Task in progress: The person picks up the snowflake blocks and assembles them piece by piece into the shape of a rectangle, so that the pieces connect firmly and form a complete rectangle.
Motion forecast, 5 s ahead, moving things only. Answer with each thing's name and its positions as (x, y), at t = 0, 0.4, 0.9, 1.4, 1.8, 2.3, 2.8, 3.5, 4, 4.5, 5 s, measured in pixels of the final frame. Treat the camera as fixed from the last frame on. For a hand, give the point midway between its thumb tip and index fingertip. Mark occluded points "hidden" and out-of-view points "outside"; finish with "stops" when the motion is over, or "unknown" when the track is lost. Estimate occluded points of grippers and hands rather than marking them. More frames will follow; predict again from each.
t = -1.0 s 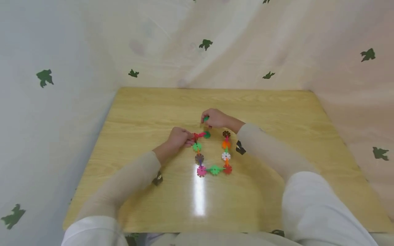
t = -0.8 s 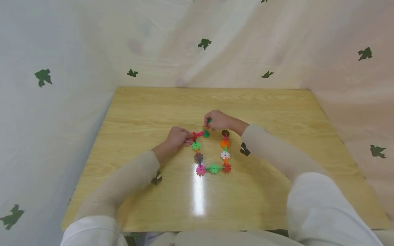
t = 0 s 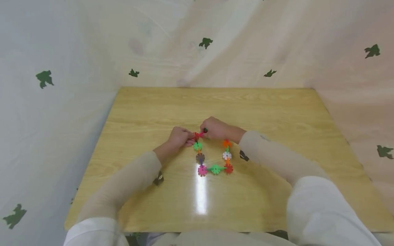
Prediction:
dark green snowflake block: (205, 130) (202, 132) (200, 130) (215, 122) (213, 130) stops
right hand: (203, 137) (204, 136) (201, 136) (211, 124) (213, 132) (212, 130) (211, 130) (210, 131) (224, 126) (219, 129) (216, 129)

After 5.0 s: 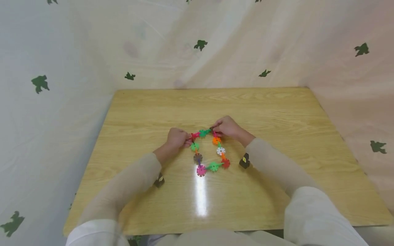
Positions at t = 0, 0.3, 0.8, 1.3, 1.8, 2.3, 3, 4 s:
dark green snowflake block: (208, 131) (203, 126) (196, 130) (194, 132) hidden hidden (194, 133) hidden
left hand: (191, 137) (190, 137) (191, 157) (193, 150) (191, 149) stops
right hand: (213, 129) (209, 120) (226, 123) (193, 135) (193, 143) (192, 144) (192, 133) unknown

